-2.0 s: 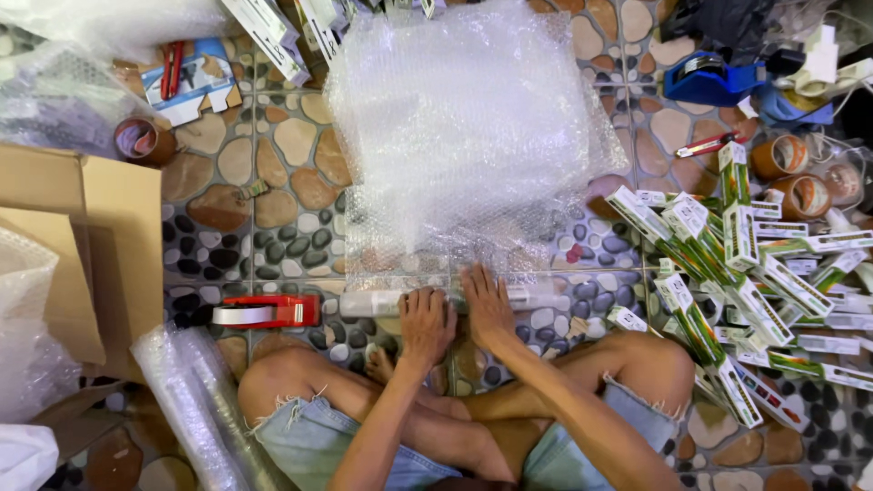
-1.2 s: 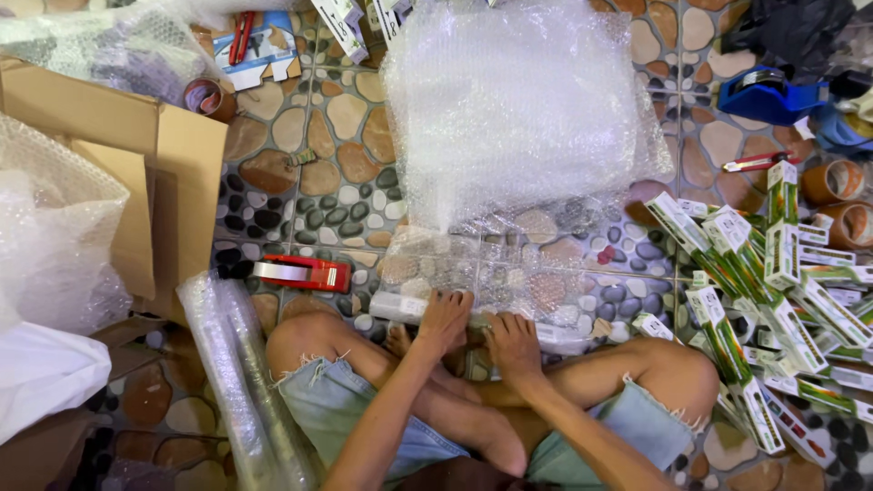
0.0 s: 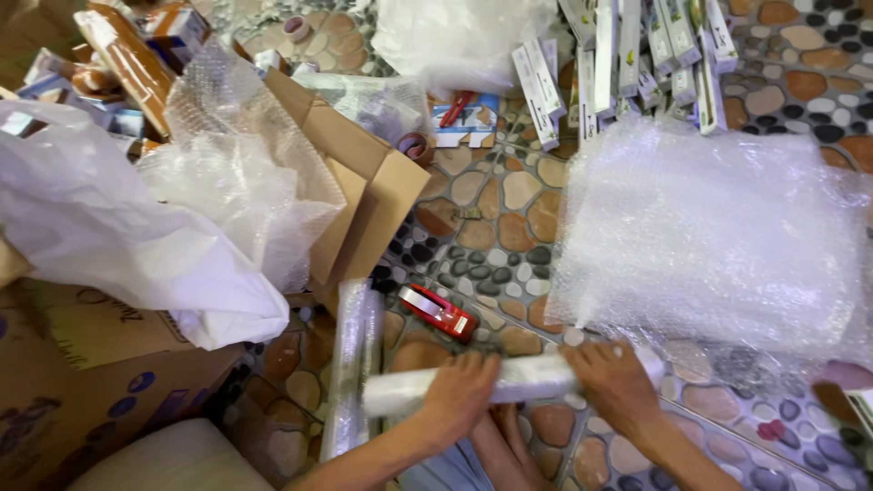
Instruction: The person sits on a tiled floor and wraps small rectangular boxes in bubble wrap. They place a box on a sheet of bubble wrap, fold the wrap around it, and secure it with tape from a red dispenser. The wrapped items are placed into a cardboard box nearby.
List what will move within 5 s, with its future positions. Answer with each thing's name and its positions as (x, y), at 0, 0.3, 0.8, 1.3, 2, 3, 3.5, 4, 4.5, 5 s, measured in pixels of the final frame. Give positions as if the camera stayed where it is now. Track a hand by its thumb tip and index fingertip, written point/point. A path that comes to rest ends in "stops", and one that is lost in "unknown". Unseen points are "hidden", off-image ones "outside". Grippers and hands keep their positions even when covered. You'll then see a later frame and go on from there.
red tape dispenser: (439, 312) (443, 310) (470, 331) (470, 337) (473, 331) (495, 338) (495, 338) (483, 332) (442, 256) (442, 256)
long box rolled in bubble wrap: (516, 379) (402, 356) (418, 382) (430, 378) (383, 339) (377, 326) (404, 320) stops
bubble wrap sheet: hidden hidden hidden hidden hidden hidden (674, 290) (634, 361) (623, 378) (616, 382)
long green and white box: hidden hidden hidden hidden hidden hidden hidden hidden outside (627, 394)
left hand: (484, 384)/(491, 363) (426, 420)/(418, 399) (437, 415)/(429, 399) (452, 410)/(440, 384) (408, 358)/(404, 349) (414, 391)/(404, 365) unknown
right hand: (582, 371)/(564, 346) (438, 333)/(465, 294) (488, 350)/(487, 351) (485, 338)/(501, 345) (490, 349)/(496, 346) (504, 429)/(504, 424) (680, 363)/(679, 340) (651, 440)/(650, 426) outside (641, 424)/(645, 399)

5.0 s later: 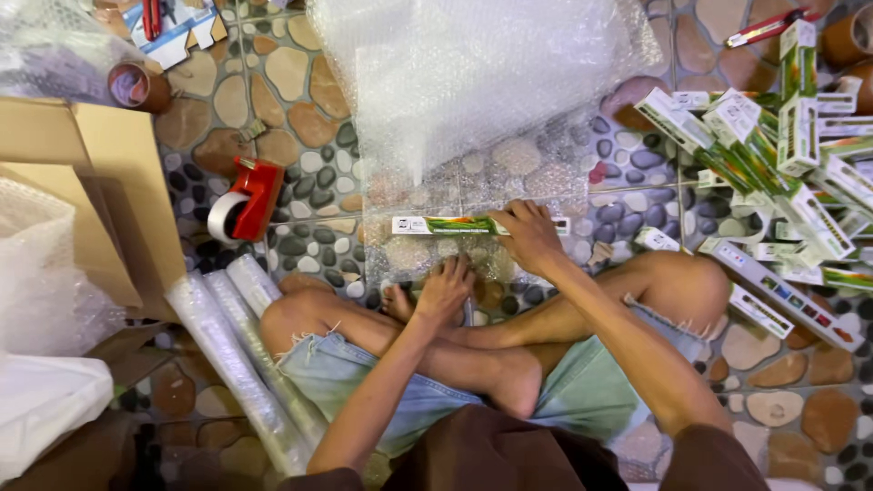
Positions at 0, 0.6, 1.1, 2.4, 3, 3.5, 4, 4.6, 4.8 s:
bubble wrap sheet: (471, 218) (466, 217) (474, 186) (472, 197) (483, 206) (466, 188) (468, 225) (464, 207) (446, 208)
long green and white box: (477, 225) (460, 233) (478, 222) (478, 243) (489, 257) (471, 220) (474, 263) (471, 227) (446, 211)
left hand: (467, 283)/(468, 278) (461, 260)/(461, 255) (412, 246)/(418, 229) (471, 258)/(458, 233) (486, 266)/(460, 248) (472, 241)/(450, 211) (471, 254)/(449, 248) (475, 249)/(454, 199) (451, 226)/(450, 196)
right hand: (499, 242)/(492, 220) (486, 274)/(488, 226) (547, 212)/(555, 209) (521, 254)/(523, 225) (525, 263)/(528, 238) (487, 242)/(488, 182) (489, 277)/(498, 251) (488, 255)/(489, 206) (479, 233)/(482, 195)

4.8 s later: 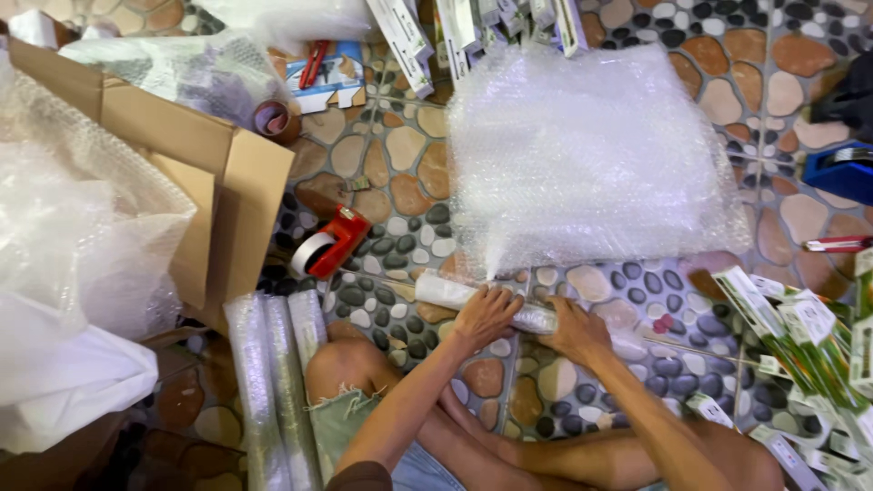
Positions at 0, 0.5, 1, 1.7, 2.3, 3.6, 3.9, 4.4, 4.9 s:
red tape dispenser: (331, 243) (331, 243) (342, 244) (439, 320) (439, 320) (439, 320) (444, 322) (358, 206) (358, 206)
bubble wrap sheet: (511, 308) (371, 311) (374, 342) (379, 390) (418, 407) (368, 355) (225, 373) (293, 376) (293, 376)
bubble wrap sheet: hidden hidden hidden hidden hidden hidden hidden (549, 203) (529, 249)
left hand: (512, 327)/(522, 300) (343, 401)/(331, 373) unknown
right hand: (537, 342)/(548, 306) (411, 239)/(400, 225) (375, 264)/(379, 240) (466, 340)/(469, 346) (406, 368)/(437, 354) (404, 426)/(433, 400) (451, 360)/(481, 317) (448, 253)/(474, 227) (536, 342)/(528, 335)

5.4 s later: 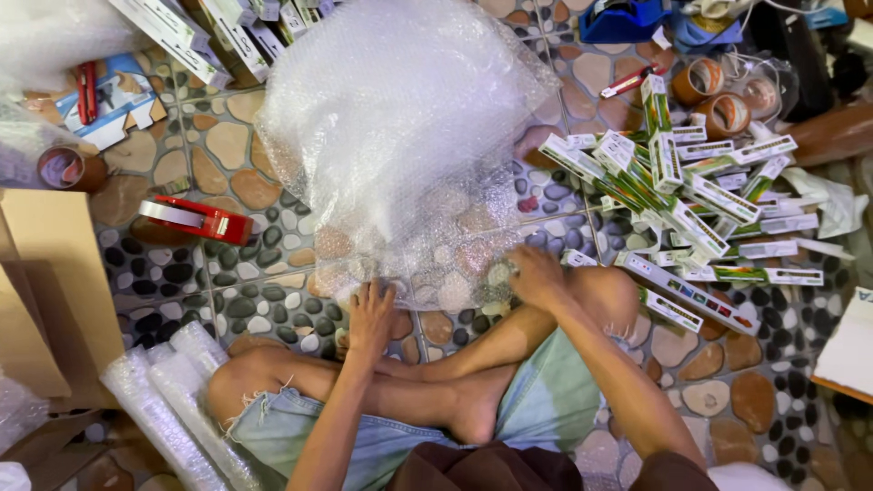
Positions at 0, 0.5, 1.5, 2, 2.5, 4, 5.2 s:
bubble wrap sheet: (423, 239) (424, 240) (418, 249) (421, 228) (401, 235) (407, 237) (205, 350)
long green and white box: (666, 308) (659, 311) (409, 265) (429, 264) (408, 265) (399, 237) hidden
left hand: (393, 310)/(391, 288) (371, 296)/(375, 288) (391, 304)/(391, 303) (373, 268)/(378, 264) (322, 284)/(308, 269) (406, 249)/(386, 228) (243, 400)/(236, 381)
right hand: (519, 273)/(514, 256) (656, 327)/(671, 308) (445, 275)/(447, 246) (508, 229)/(513, 220) (471, 263)/(466, 245) (401, 218)/(414, 196) (238, 192)/(237, 168)

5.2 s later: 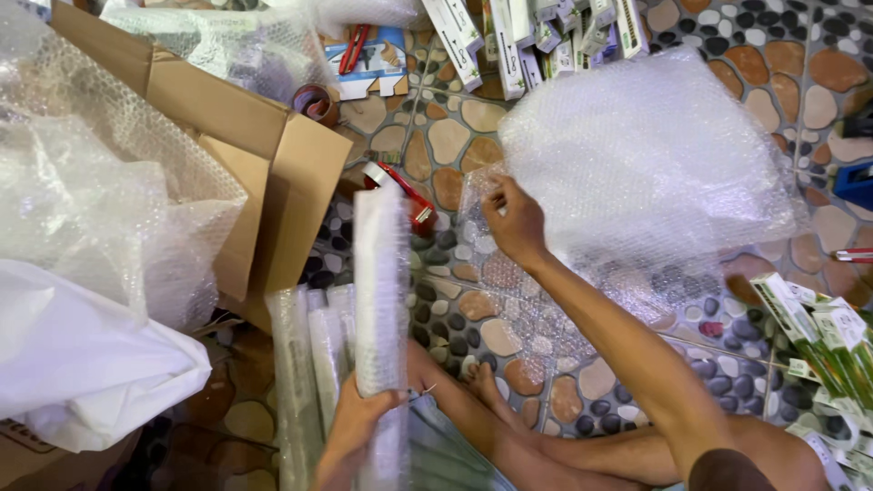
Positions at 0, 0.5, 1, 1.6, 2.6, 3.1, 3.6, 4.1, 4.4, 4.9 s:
red tape dispenser: (406, 199) (399, 196) (451, 308) (440, 303) (440, 303) (440, 303) (440, 303) (440, 303) (454, 305) (411, 237)
bubble wrap sheet: (382, 327) (386, 337) (425, 367) (439, 384) (337, 349) (329, 310) (293, 430) (310, 374) (327, 403) (327, 403)
bubble wrap sheet: (587, 273) (587, 273) (587, 273) (587, 273) (587, 273) (587, 273) (587, 273) (582, 308) (561, 312) (553, 312)
left hand: (402, 395)/(393, 368) (419, 373)/(415, 361) (456, 398)/(447, 373) (467, 409)/(457, 386) (386, 374)/(385, 366) (390, 354)/(383, 336) (349, 463)/(353, 429) (343, 440)/(284, 437) (447, 357)/(464, 326) (416, 247)/(419, 223)
right hand: (481, 202)/(487, 179) (409, 232)/(427, 209) (445, 334)/(456, 320) (485, 319)/(498, 330) (458, 319)/(461, 318) (426, 371)/(443, 364) (465, 384)/(474, 363) (521, 367)/(529, 341) (640, 349)/(647, 339) outside

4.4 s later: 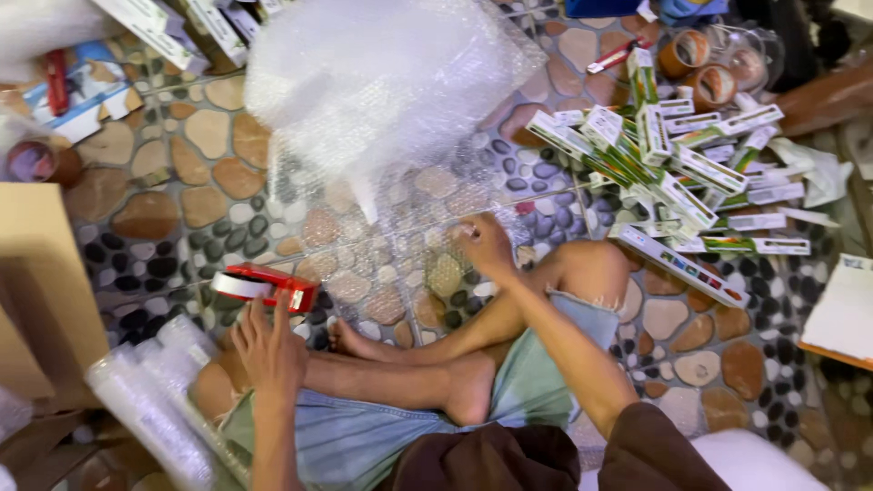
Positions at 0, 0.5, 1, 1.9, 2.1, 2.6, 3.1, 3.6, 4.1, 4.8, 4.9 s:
red tape dispenser: (266, 288) (208, 247) (165, 240) stops
bubble wrap sheet: (389, 239) (390, 242) (392, 249) (394, 251) (394, 251) (394, 251) (384, 256) (397, 250) (390, 212) (383, 218) (388, 220)
long white box with colorful pictures: (678, 266) (659, 261) (553, 239) (397, 251) (393, 257) (418, 237) (401, 253) (406, 254) (411, 243) (397, 251) (410, 255)
white plastic strip: hidden hidden (500, 195) (341, 229) (331, 231) (139, 288) (139, 306) stops
left hand: (283, 336)/(280, 301) (216, 253)/(204, 230) (417, 299)/(422, 281) (356, 264)/(337, 261) (320, 249)/(318, 251) (164, 284)/(162, 289) (408, 317)/(401, 301) (408, 302)/(405, 301) (369, 265)/(369, 260) (338, 274)/(319, 256) (399, 277)/(375, 248)
right hand: (460, 234)/(463, 222) (673, 283)/(687, 267) (581, 254)/(580, 230) (427, 262)/(417, 244) (423, 264)/(413, 246) (452, 248)/(443, 224) (423, 262)/(414, 241) (457, 296)/(450, 278) (441, 229)/(442, 222) (449, 248)/(440, 236) (448, 253)/(441, 240)

